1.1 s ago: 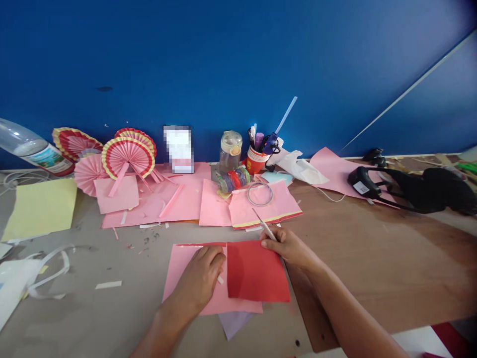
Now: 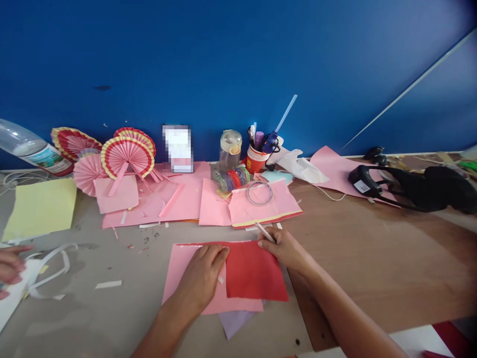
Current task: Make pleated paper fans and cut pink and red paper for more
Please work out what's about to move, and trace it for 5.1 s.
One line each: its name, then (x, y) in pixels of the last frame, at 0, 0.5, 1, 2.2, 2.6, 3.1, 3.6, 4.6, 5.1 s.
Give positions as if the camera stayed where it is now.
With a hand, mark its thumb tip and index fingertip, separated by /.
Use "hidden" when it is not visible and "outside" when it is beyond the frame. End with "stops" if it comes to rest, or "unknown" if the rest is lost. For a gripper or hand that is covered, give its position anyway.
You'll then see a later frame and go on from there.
craft knife: (264, 232) (261, 230) (268, 230) (264, 227) (267, 225) (263, 225) (262, 225) (259, 230) (253, 233)
left hand: (215, 263)/(231, 251) (218, 262)/(233, 249) (218, 263)/(232, 249) (217, 263)/(227, 260) (217, 263)/(227, 260) (217, 262)/(227, 260) (216, 262)/(232, 247) stops

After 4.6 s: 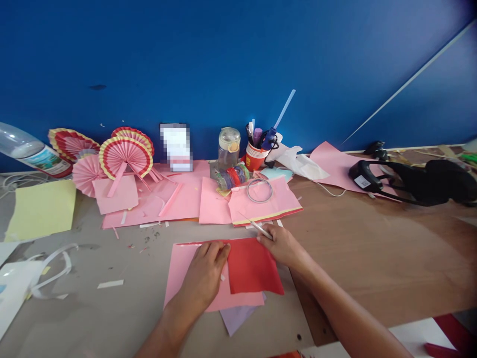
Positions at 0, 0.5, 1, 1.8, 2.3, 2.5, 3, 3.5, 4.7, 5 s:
red paper sheet: (253, 266) (256, 266) (254, 269) (254, 268) (250, 259) (250, 239) (244, 223) (245, 223) (253, 260) (250, 265)
plain pink paper sheet: (212, 275) (212, 275) (212, 275) (212, 275) (215, 277) (217, 279) (212, 266) (211, 270) (211, 272) (207, 296)
craft knife: (259, 228) (254, 231) (240, 249) (265, 261) (267, 236) (268, 226) (254, 210) (256, 208) (255, 229) (236, 228)
left hand: (215, 262)/(232, 247) (213, 264)/(232, 247) (214, 264)/(231, 250) (219, 254)/(230, 243) (217, 252)/(228, 241) (215, 244)/(226, 236) (223, 246)/(234, 241) (224, 249)/(234, 241) (225, 246)/(230, 236) (225, 245)/(229, 239)
right hand: (260, 237)/(264, 241) (262, 237)/(263, 237) (258, 248)/(243, 245) (284, 269)/(264, 252) unknown

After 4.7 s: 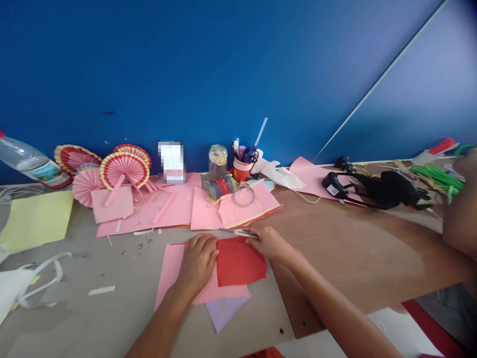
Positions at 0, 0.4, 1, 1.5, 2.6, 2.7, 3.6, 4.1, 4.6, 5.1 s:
red paper sheet: (240, 262) (237, 266) (107, 201) (240, 210) (221, 220) (222, 218) (223, 221) (222, 220) (218, 219) (214, 217)
plain pink paper sheet: (201, 273) (197, 295) (88, 224) (193, 220) (174, 215) (175, 214) (177, 215) (178, 214) (160, 221) (140, 229)
craft knife: (241, 234) (225, 232) (223, 241) hidden (231, 243) stops
black-handled scissors: hidden hidden hidden hidden hidden hidden hidden (303, 173) (205, 220) (199, 217)
pink paper with yellow and red edge: (248, 207) (248, 207) (248, 207) (248, 207) (244, 205) (240, 202) (246, 210) (254, 223) stops
left hand: (214, 249)/(219, 240) (215, 248)/(218, 244) (151, 223)/(147, 222) (211, 239)/(218, 238) (191, 224)/(190, 223) (192, 223)/(191, 221) (194, 226)/(192, 219) (192, 225)/(192, 217) unknown
right hand: (250, 240)/(242, 232) (242, 237)/(231, 235) (242, 243)/(236, 242) (216, 228)/(212, 222) (268, 196)/(266, 191) (258, 189)/(256, 185) (261, 207)/(258, 209) (307, 189)/(304, 189) (213, 237)/(213, 241) (208, 233)/(211, 236)

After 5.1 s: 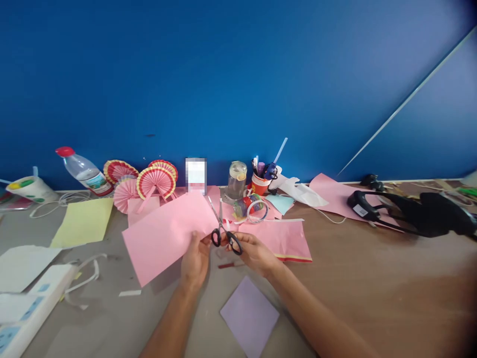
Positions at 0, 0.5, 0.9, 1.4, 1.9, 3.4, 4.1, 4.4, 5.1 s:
red paper sheet: (236, 231) (232, 229) (212, 208) (204, 207) (203, 208) (219, 212) (219, 211) (220, 211) (227, 217)
plain pink paper sheet: (170, 236) (188, 226) (172, 227) (164, 228) (165, 228) (176, 229) (175, 229) (176, 229) (182, 228)
black-handled scissors: (223, 229) (214, 248) (224, 250) (220, 255) (219, 257) (219, 248) (219, 248) (220, 248) (223, 242)
left hand: (199, 227)/(211, 229) (207, 231)/(216, 232) (184, 229)/(178, 214) (178, 230)/(170, 215) (179, 230)/(172, 215) (192, 232)/(188, 218) (192, 232)/(184, 217) (193, 232)/(184, 218) (200, 234)/(198, 221)
right hand: (231, 245)/(234, 250) (212, 269)/(215, 251) (229, 273)/(215, 255) (220, 273)/(213, 260) (215, 271)/(213, 261) (216, 255)/(212, 252) (214, 259)/(212, 253) (215, 259)/(212, 253) (220, 247)/(215, 248)

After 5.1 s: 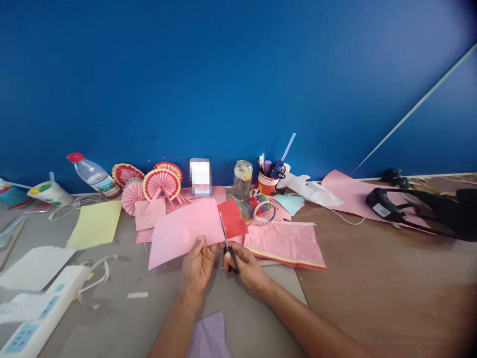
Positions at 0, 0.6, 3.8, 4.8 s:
plain pink paper sheet: (186, 231) (187, 231) (197, 231) (208, 234)
black-handled scissors: (227, 246) (229, 246) (238, 240) (244, 240)
left hand: (205, 236)/(203, 223) (206, 234)/(201, 221) (213, 238)/(212, 236) (207, 240)/(204, 234)
right hand: (224, 252)/(220, 251) (223, 251)/(221, 254) (230, 241)/(227, 239) (250, 245)/(239, 228)

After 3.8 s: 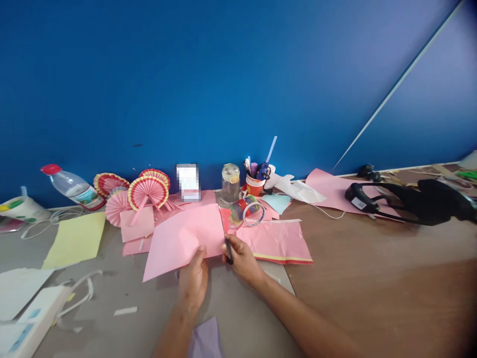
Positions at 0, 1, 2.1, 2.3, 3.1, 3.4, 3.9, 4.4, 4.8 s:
red paper sheet: (225, 220) hidden (222, 230) (225, 238) (228, 257) (229, 256) (226, 256) (216, 247) (219, 241)
plain pink paper sheet: (186, 238) (197, 240) (199, 248) (197, 252) (194, 285) (195, 286) (194, 291) (206, 286) (202, 286)
black-handled scissors: (227, 244) (234, 243) (240, 235) (239, 242) (241, 258) (244, 257) (243, 268) (247, 276) (262, 259)
left hand: (203, 244)/(202, 242) (197, 246)/(194, 240) (208, 248)/(207, 233) (222, 255)/(219, 238) (240, 276)/(235, 255) (242, 277)/(236, 255) (224, 267)/(233, 269) (205, 236)/(213, 235) (209, 231)/(219, 223)
right hand: (219, 245)/(216, 243) (240, 248)/(227, 231) (235, 242)/(235, 231) (241, 252)/(233, 240) (243, 271)/(236, 259) (244, 272)/(238, 260) (245, 281)/(237, 269) (249, 289)/(241, 279) (273, 261)/(258, 244)

